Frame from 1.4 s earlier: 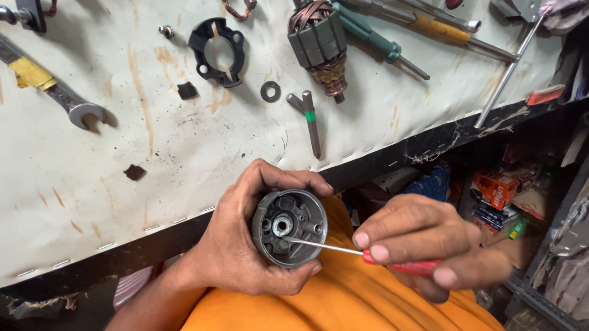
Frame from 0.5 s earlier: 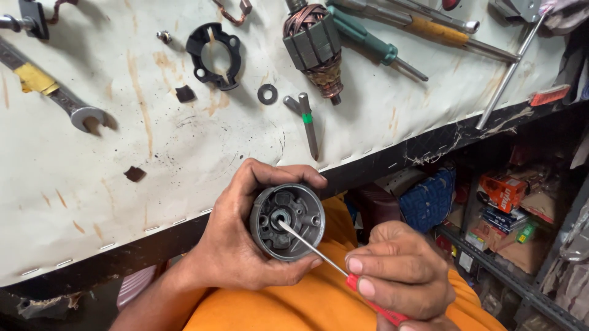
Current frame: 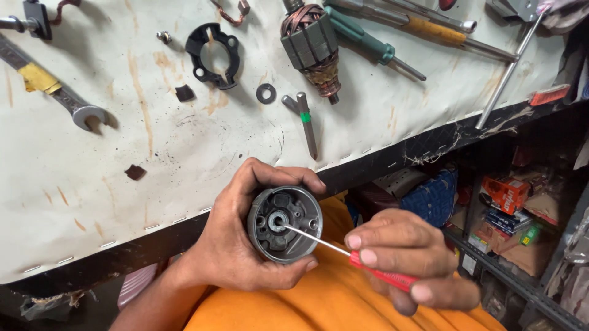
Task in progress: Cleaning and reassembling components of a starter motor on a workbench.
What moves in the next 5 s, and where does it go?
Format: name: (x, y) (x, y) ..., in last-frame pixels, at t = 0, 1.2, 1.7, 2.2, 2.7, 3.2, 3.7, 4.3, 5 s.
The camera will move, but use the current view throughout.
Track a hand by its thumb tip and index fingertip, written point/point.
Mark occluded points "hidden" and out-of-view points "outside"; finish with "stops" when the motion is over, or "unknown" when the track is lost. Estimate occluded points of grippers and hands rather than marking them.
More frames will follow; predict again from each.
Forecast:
round grey metal motor end housing: (285, 223) (286, 225) (285, 221) (285, 221) (287, 233) (288, 230) (275, 240) (260, 259) (263, 254)
red-handled screwdriver: (366, 263) (356, 201) (303, 139) (314, 139) (340, 69) (465, 88) (418, 103) (410, 98) (475, 157)
shiny silver washer: (278, 221) (276, 218) (281, 222) (292, 237) (266, 113) (268, 106) stops
left hand: (309, 264)/(292, 184) (308, 264)/(297, 190) (309, 261)/(296, 191) (306, 263)/(298, 187) (309, 280)/(304, 203) (315, 277)/(294, 190) (302, 296)/(285, 194) (280, 324)/(270, 215) (295, 299)/(265, 211)
right hand: (403, 313)/(424, 281) (396, 214)/(413, 185) (313, 95)/(296, 80) (322, 84)/(299, 72) (370, 50)/(379, 23) (570, 77)/(538, 55) (465, 110)/(466, 90) (453, 89)/(468, 79) (489, 164)/(566, 127)

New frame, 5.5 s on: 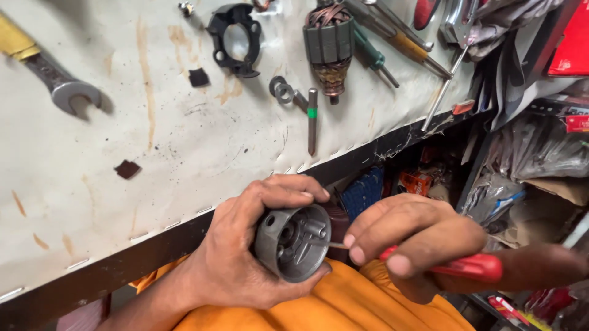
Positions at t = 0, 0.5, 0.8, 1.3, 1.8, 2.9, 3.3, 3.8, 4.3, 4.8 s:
round grey metal motor end housing: (293, 242) (291, 234) (293, 230) (295, 229) (296, 229) (296, 216) (306, 215) (306, 219) (309, 208) (308, 205)
red-handled screwdriver: (396, 255) (371, 246) (376, 247) (372, 258) (370, 273) (374, 263) (306, 245) (397, 265) (394, 240) (396, 225)
left hand: (325, 273)/(305, 199) (321, 258)/(298, 188) (324, 255)/(301, 186) (324, 253)/(303, 187) (322, 253)/(303, 185) (304, 265)/(312, 184) (317, 270)/(321, 177) (322, 264)/(324, 179) (329, 247)/(326, 171) (330, 242)/(321, 168)
right hand: (412, 277)/(409, 254) (477, 254)/(388, 253) (485, 280)/(381, 273) (444, 300)/(377, 282) (449, 292)/(371, 277) (393, 287)/(384, 242) (333, 304)/(344, 288) (370, 282)/(428, 257) (381, 262)/(396, 233) (352, 235)/(428, 215)

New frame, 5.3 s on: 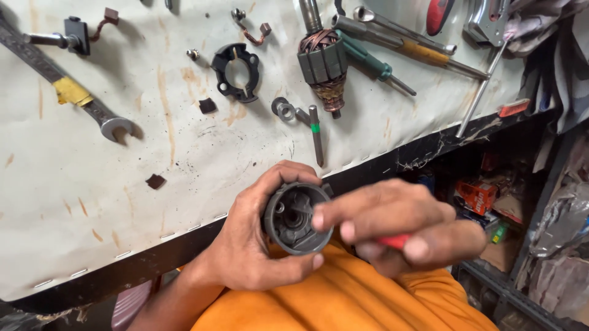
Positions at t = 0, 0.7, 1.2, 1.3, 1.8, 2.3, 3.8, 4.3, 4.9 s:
round grey metal motor end housing: (298, 218) (286, 223) (283, 231) (277, 231) (284, 241) (291, 261) (309, 237) (314, 233) (309, 232)
red-handled screwdriver: (391, 241) (378, 225) (378, 225) (386, 245) (377, 241) (354, 235) (402, 240) (418, 233) (408, 242)
left hand: (314, 258)/(315, 184) (280, 268)/(312, 198) (259, 272)/(312, 210) (260, 274)/(316, 219) (262, 281)/(317, 228) (263, 298)/(327, 246) (315, 269)/(326, 209) (324, 265)/(328, 201) (319, 261)/(322, 199)
right hand: (363, 238)/(416, 223) (359, 229)/(413, 228) (364, 257)/(408, 225) (344, 247)/(394, 232) (371, 260)/(417, 240) (406, 248)/(396, 235) (389, 264)/(412, 237) (403, 259)/(430, 228) (391, 259)/(421, 253)

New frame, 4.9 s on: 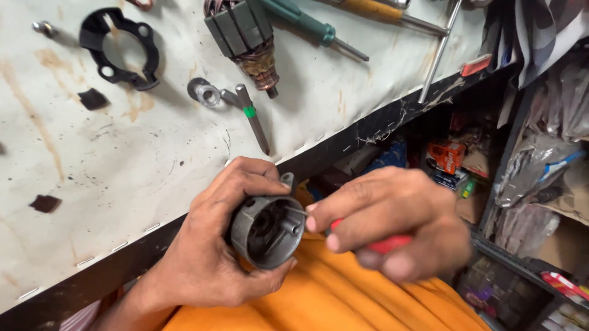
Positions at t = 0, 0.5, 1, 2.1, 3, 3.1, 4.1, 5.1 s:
round grey metal motor end housing: (268, 231) (280, 223) (231, 218) (304, 54) hidden hidden outside outside
red-handled screwdriver: (377, 244) (482, 220) outside hidden hidden outside outside hidden
left hand: (285, 261)/(279, 190) (301, 274)/(295, 183) (229, 216)/(234, 185) (361, 157)/outside unknown
right hand: (361, 261)/(388, 264) (512, 251)/(533, 200) outside outside outside outside outside outside

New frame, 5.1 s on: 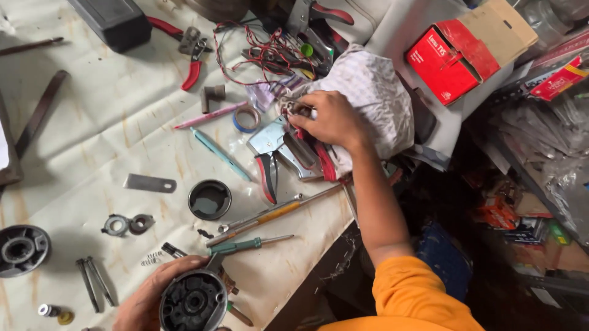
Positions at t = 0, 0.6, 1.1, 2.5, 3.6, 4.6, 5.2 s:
round grey metal motor end housing: (193, 302) (218, 326) outside outside outside outside outside
stained white rag with red trim: (364, 106) (293, 220) (229, 258) (246, 258) (248, 258) (253, 252) (261, 254)
left hand: (212, 320)/(199, 263) outside/(219, 293) outside/(220, 303) outside/(214, 321) outside/(191, 321) outside/(184, 313) outside/(187, 313)
right hand: (291, 119)/(296, 109) (298, 298)/(300, 287) outside/(190, 329) outside outside (223, 323)/(202, 316) outside

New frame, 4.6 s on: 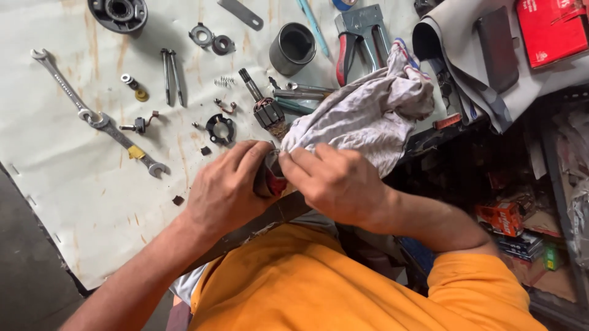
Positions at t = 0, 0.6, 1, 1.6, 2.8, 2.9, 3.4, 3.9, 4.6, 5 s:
stained white rag with red trim: (364, 115) (366, 121) (363, 125) (366, 117) (353, 121) (350, 118) (356, 118) (358, 114) (371, 129) (371, 133)
left hand: (272, 182)/(268, 147) (265, 178)/(272, 148) (267, 175)/(273, 147) (296, 200)/(278, 153) (288, 194)/(268, 146) (289, 195)/(268, 146) (286, 193)/(268, 146) (286, 190)/(265, 147) (288, 195)/(260, 139) (293, 196)/(270, 146)
right hand: (303, 169)/(288, 155) (308, 200)/(293, 189) (302, 190)/(292, 184) (314, 186)/(305, 173) (320, 207)/(299, 189) (316, 195)/(296, 182) (311, 199)/(291, 178) (290, 184)/(292, 164) (376, 195)/(384, 177) (407, 172)/(390, 160)

